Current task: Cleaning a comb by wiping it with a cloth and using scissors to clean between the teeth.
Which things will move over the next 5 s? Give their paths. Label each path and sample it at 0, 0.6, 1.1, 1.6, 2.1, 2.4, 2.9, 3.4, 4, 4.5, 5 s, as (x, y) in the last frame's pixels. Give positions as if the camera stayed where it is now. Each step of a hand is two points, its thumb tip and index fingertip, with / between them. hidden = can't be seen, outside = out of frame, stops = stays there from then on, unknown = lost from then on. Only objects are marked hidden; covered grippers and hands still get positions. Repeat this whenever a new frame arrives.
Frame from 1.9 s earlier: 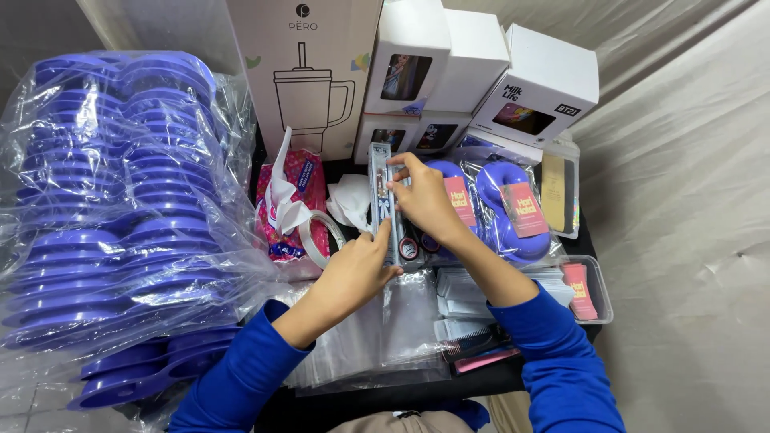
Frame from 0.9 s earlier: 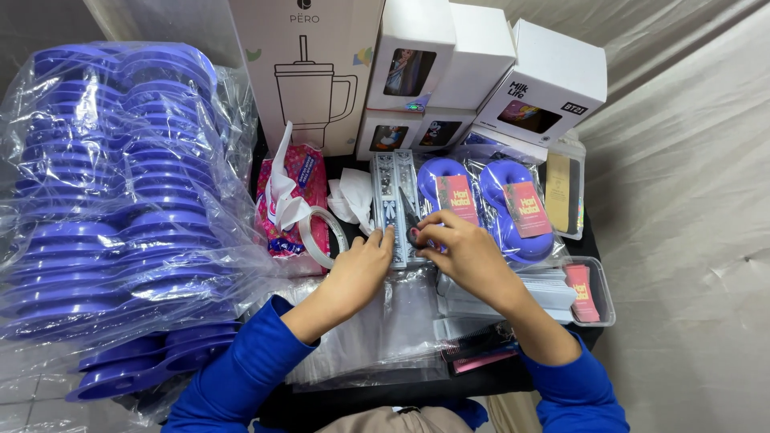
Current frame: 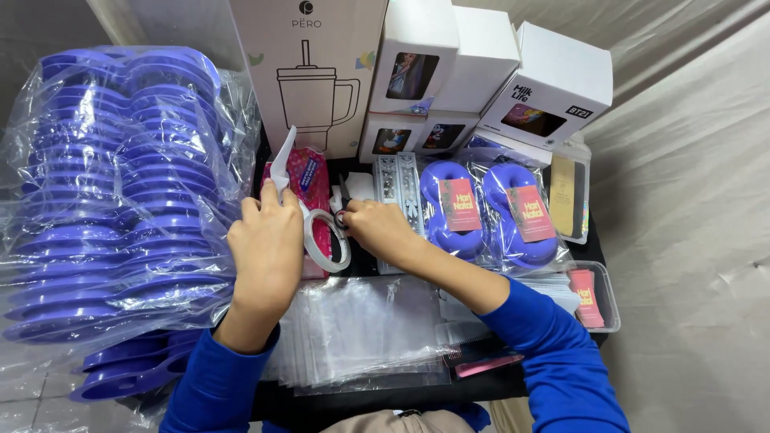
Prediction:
black folding comb with mirror handle: (481, 349) (481, 349) (481, 349) (481, 349) (481, 349) (481, 349) (481, 349) (483, 352) (487, 347) (492, 357) (561, 367)
long plain white box: hidden hidden hidden (508, 288) (524, 214) (464, 219) (453, 307) (374, 266) (363, 276) (367, 277) (363, 289)
left hand: (282, 212)/(284, 202) (278, 208)/(287, 214) (287, 209)/(293, 208) (302, 220)/(295, 183) (348, 225)/(341, 185) (384, 250)/(371, 191) (415, 299)/(418, 256) (361, 315)/(360, 294) (350, 331)/(354, 314) (354, 341)/(354, 331) (354, 348)/(357, 351)
right hand: (353, 230)/(349, 225) (404, 221)/(398, 217) (463, 244)/(451, 235) (480, 298)/(475, 280) (508, 216)/(519, 177) (456, 230)/(458, 195) (455, 284)/(453, 250) (493, 361)/(487, 343) (504, 355)/(497, 350) (504, 355)/(492, 350) (567, 363)/(563, 353)

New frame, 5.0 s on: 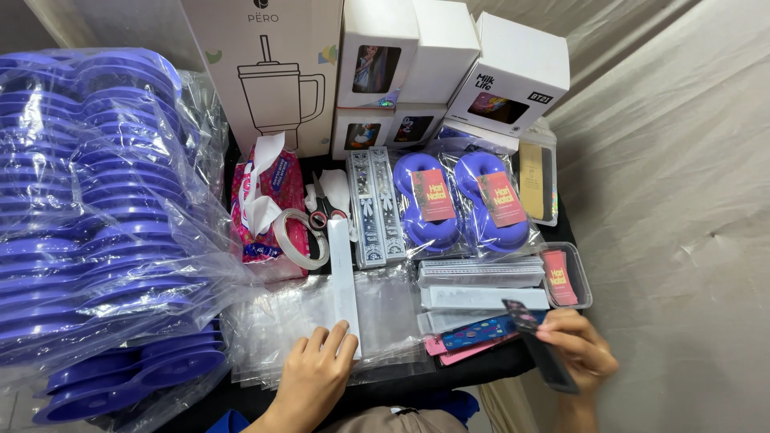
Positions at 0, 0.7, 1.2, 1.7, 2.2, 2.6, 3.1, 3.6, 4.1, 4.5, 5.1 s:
black folding comb with mirror handle: (538, 345) (415, 212) (311, 145) (311, 143) (305, 159) (361, 152) (326, 162) (330, 170) (342, 171) (355, 186) (357, 185)
white wiping tissue: (333, 190) (333, 190) (333, 190) (353, 161) (374, 131) (357, 201) (355, 218) (356, 226) (373, 241) (355, 227) (349, 251)
long plain white box: (343, 286) (346, 321) stops
left hand: (339, 346)/(342, 349) (385, 253)/(391, 215) (323, 197)/(298, 167) (332, 197)/(307, 173) (324, 175)/(329, 169) (354, 191)/(384, 189) (324, 182)/(373, 164) (327, 187)/(373, 167) (337, 189)/(371, 166) (355, 211)/(391, 197) (363, 207)/(391, 193)
right hand: (545, 342)/(541, 334) (416, 217)/(406, 214) (352, 188)/(351, 182) (308, 188)/(314, 178) (401, 148)/(406, 128) (367, 216)/(358, 200) (368, 253)/(344, 228) (370, 253)/(343, 240) (385, 251)/(371, 263) (364, 237)/(355, 243) (359, 253)/(353, 269)

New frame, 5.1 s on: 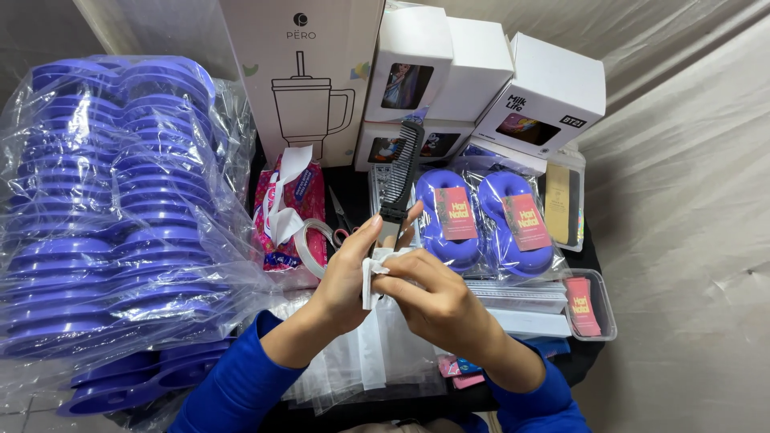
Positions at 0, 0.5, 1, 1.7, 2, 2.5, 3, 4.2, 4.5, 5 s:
black folding comb with mirror handle: (393, 210) (389, 209) (382, 203) (392, 209) (397, 213) (382, 202) (379, 200) (385, 203) (386, 205) (378, 202)
white wiping tissue: (377, 271) (373, 279) (381, 262) (393, 252) (401, 245) (370, 274) (367, 272) (431, 227) (390, 240) (430, 231)
left hand: (389, 224)/(416, 211) (379, 216)/(410, 202) (366, 207)/(394, 228) (377, 212)/(410, 197) (385, 220)/(416, 206) (366, 209)/(400, 190) (366, 206)/(397, 185) (369, 212)/(403, 193) (375, 213)/(404, 191) (365, 214)/(391, 189)
right hand: (385, 272)/(377, 288) (377, 286)/(369, 302) (394, 276)/(379, 275) (402, 254)/(391, 269) (410, 243)/(395, 256) (385, 283)/(367, 284) (373, 275)/(362, 288) (446, 228)/(434, 238) (397, 258)/(381, 257) (448, 228)/(438, 229)

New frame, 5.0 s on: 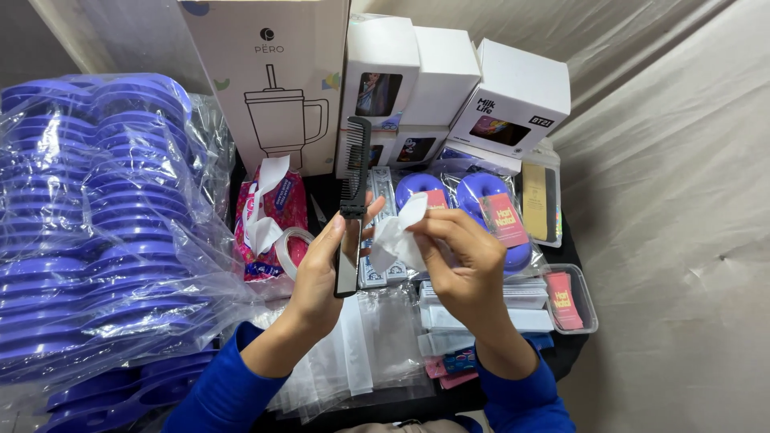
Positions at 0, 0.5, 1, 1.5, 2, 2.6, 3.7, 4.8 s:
black folding comb with mirror handle: (353, 208) (358, 215) (375, 224) (389, 229) (384, 225) (372, 230) (369, 235) (374, 237)
white wiping tissue: (398, 233) (370, 253) (386, 262) (400, 263) (392, 255) (391, 249) stops
left hand: (340, 220)/(366, 194) (343, 227)/(366, 203) (360, 233)/(377, 214) (371, 244)/(385, 221) (377, 237)/(379, 207) (364, 231)/(362, 216) (369, 241)/(364, 217) (373, 240)/(365, 218)
right hand: (420, 230)/(409, 231) (373, 264)/(371, 270) (368, 264)/(374, 253) (388, 260)/(396, 256) (391, 244)/(388, 252) (381, 249)/(381, 243) stops

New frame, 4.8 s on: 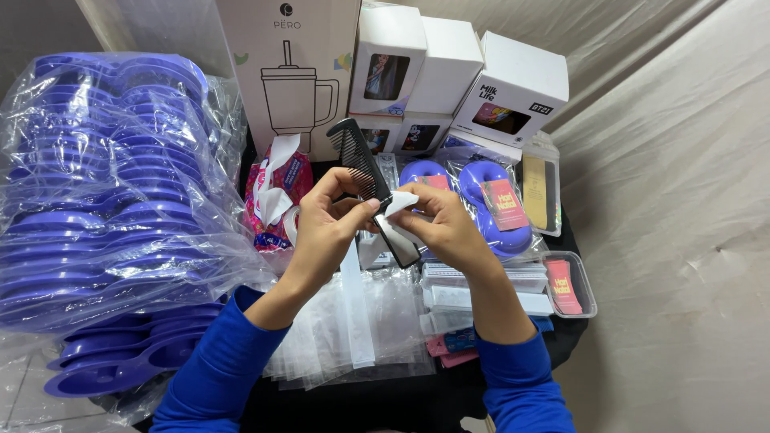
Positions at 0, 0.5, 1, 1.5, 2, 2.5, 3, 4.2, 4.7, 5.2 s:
black folding comb with mirror handle: (379, 200) (380, 206) (377, 211) (378, 210) (378, 212) (373, 208) (357, 199) (369, 200) stops
white wiping tissue: (398, 210) (393, 231) (394, 225) (394, 231) (390, 240) (387, 241) (415, 216) (389, 235) (387, 240) (393, 243)
left hand: (378, 202)/(371, 182) (379, 213)/(374, 199) (372, 216)/(371, 206) (371, 215)/(366, 204) (371, 219)/(368, 208) (364, 210)/(361, 198) (354, 205)/(350, 214) (363, 205)/(361, 219) stops
right hand: (389, 215)/(383, 207) (378, 227)/(379, 224) (385, 222)/(377, 214) (376, 235)/(380, 230) (365, 251)/(382, 237) (365, 269)/(373, 246) (421, 187)/(411, 194) (382, 223)/(399, 196) (383, 220)/(402, 199) (390, 218)/(408, 194)

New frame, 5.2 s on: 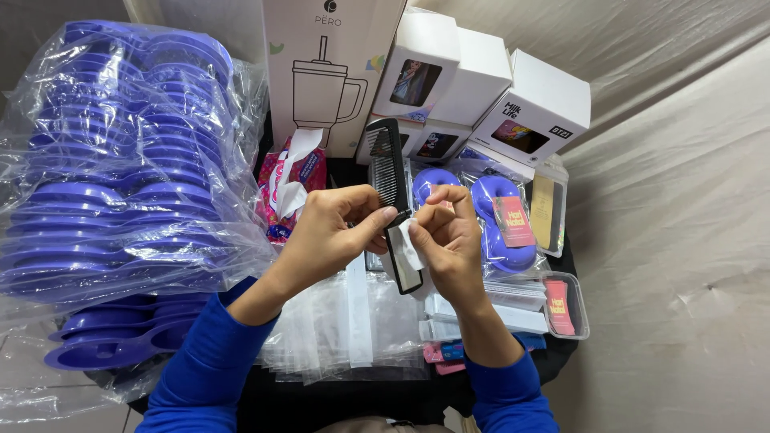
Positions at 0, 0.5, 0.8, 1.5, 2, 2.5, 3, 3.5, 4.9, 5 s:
black folding comb with mirror handle: (396, 212) (384, 202) (392, 207) (389, 207) (377, 194) (390, 218) (385, 223) (370, 194) (405, 210) (402, 215)
white wiping tissue: (409, 250) (426, 234) (400, 252) (394, 259) (399, 257) (398, 258) (387, 262) (427, 235) (402, 184) (402, 192)
left hand: (389, 215)/(387, 226) (375, 204)/(373, 215) (385, 209)/(383, 216) (381, 204)/(380, 218) (372, 195)/(370, 211) (394, 224)/(381, 234) (392, 228)/(400, 196) (367, 192)/(363, 170) (400, 225)/(402, 214) (399, 232)/(402, 220)
right hand: (409, 225)/(430, 203) (439, 208)/(463, 183) (396, 238)/(415, 196) (390, 237)/(407, 186) (392, 232)/(412, 187) (391, 243)/(410, 199) (395, 238)/(410, 208) (440, 204)/(460, 179) (408, 208)/(430, 178) (410, 210)/(427, 176)

